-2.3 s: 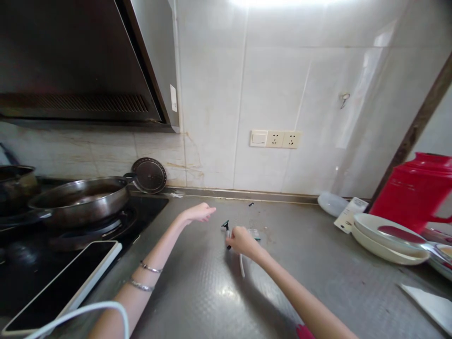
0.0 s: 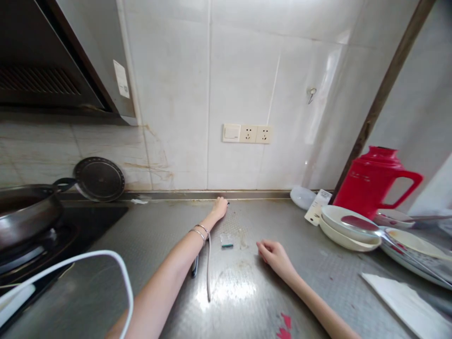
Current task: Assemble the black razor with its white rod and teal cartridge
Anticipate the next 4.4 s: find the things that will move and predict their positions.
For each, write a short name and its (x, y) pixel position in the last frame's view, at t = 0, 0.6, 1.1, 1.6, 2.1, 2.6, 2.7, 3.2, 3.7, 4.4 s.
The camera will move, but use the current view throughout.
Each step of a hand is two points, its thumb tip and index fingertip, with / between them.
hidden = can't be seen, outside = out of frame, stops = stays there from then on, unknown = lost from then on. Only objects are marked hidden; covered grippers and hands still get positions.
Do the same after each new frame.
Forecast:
teal razor cartridge: (226, 209) (226, 217) (225, 227) (219, 241) (216, 248) (230, 240) (230, 239) (227, 242) stops
right hand: (258, 243)/(262, 258) (258, 243)/(263, 258) (256, 245)/(260, 259) (240, 233)/(236, 234) (224, 249)/(219, 246) (237, 242)/(235, 242) (238, 241)/(236, 242) (235, 242)/(233, 243) (233, 241)/(232, 243) (231, 242)/(229, 243)

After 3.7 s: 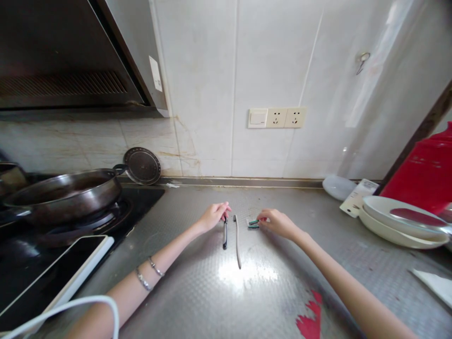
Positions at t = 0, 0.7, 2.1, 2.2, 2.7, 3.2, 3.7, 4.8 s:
black and silver razor handle: (225, 232) (225, 232) (225, 232) (225, 232) (220, 236) (259, 223) (327, 247) (388, 297)
white toothbrush-like rod: (237, 242) (237, 242) (237, 242) (237, 242) (237, 242) (237, 242) (237, 235) (271, 230)
left hand: (228, 203)/(232, 213) (230, 206)/(232, 215) (205, 230)/(198, 238) (200, 232)/(192, 240) (191, 238)/(184, 245) (206, 241)/(200, 247) (243, 245)/(235, 252) (266, 251)/(263, 253)
right hand: (260, 222)/(258, 223) (257, 222)/(255, 224) (225, 235)/(224, 220) (224, 235)/(223, 222) (225, 235)/(222, 222) (259, 223)/(257, 207) (318, 245)/(312, 237) (268, 231)/(272, 242)

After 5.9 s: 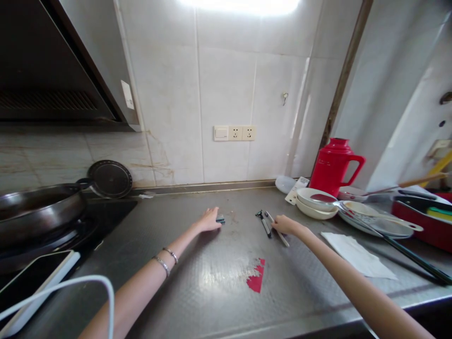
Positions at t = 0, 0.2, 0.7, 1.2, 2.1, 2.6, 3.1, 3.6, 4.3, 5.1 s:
teal razor cartridge: (221, 219) (221, 220) (229, 219) (248, 227) (267, 219) (275, 222) (283, 225) stops
clear plastic cartridge case: (220, 218) (220, 219) (229, 219) (248, 226) (267, 218) (275, 221) (282, 225) stops
left hand: (219, 225)/(219, 211) (218, 225)/(220, 212) (229, 227)/(230, 208) (249, 238)/(248, 210) (239, 234)/(240, 215) (196, 222)/(201, 218) (177, 224)/(185, 222) (181, 228)/(186, 225) (184, 227)/(186, 222) (184, 226)/(187, 221)
right hand: (272, 224)/(276, 229) (273, 224)/(276, 228) (267, 220)/(266, 215) (257, 237)/(246, 220) (274, 227)/(265, 215) unknown

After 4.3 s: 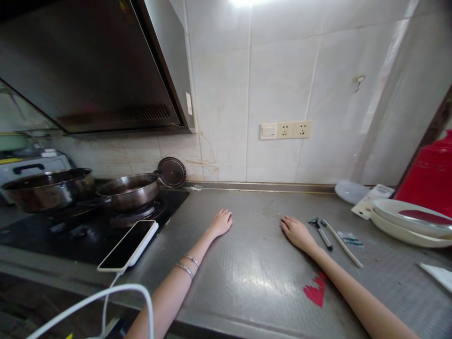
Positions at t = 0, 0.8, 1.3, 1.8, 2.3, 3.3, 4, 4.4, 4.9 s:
black and silver razor handle: (323, 234) (323, 234) (323, 234) (324, 233) (323, 231) (264, 216) (242, 213) stops
right hand: (282, 223)/(280, 222) (288, 220)/(284, 215) (327, 233)/(337, 242) (326, 241)/(332, 246) (322, 235)/(331, 244) (267, 231)/(272, 232) (354, 252)/(356, 254) (353, 246)/(353, 242) (346, 244)/(351, 250)

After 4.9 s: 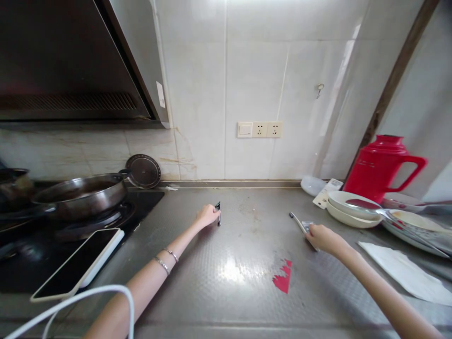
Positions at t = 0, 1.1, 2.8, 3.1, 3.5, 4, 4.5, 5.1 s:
white toothbrush-like rod: (304, 230) (233, 215) (234, 219) stops
teal razor cartridge: (308, 228) (308, 228) (312, 226) (312, 225) (284, 217) (247, 233) (242, 219) (241, 213)
clear plastic cartridge case: (307, 226) (307, 226) (311, 225) (311, 225) (284, 217) (246, 231) (241, 218) (241, 213)
left hand: (220, 212)/(215, 219) (222, 215)/(218, 215) (214, 209)/(207, 215) (218, 209)/(211, 216) (235, 220)/(233, 210) (250, 245)/(243, 223) (244, 228)/(240, 214) (243, 219)/(239, 211)
right hand: (307, 233)/(311, 238) (234, 220)/(236, 222) (321, 234)/(308, 222) (321, 232)/(310, 220) (294, 225)/(283, 211) (257, 240)/(245, 224) (268, 229)/(255, 206) (279, 234)/(266, 214)

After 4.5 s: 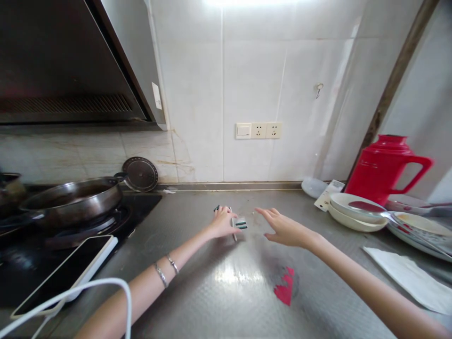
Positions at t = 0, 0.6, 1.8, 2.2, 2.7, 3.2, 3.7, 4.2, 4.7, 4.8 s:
black and silver razor handle: (217, 211) (217, 211) (217, 211) (217, 211) (217, 211) (219, 216) (226, 219) stops
left hand: (243, 234)/(239, 218) (242, 223)/(238, 214) (196, 218)/(194, 210) (197, 218)/(195, 213) (206, 216)/(204, 218) (222, 218)/(220, 218) (227, 219)/(224, 220) (217, 214)/(214, 217) (203, 219)/(200, 213) (203, 219)/(200, 213)
right hand: (268, 235)/(255, 210) (280, 239)/(266, 219) (270, 221)/(269, 215) stops

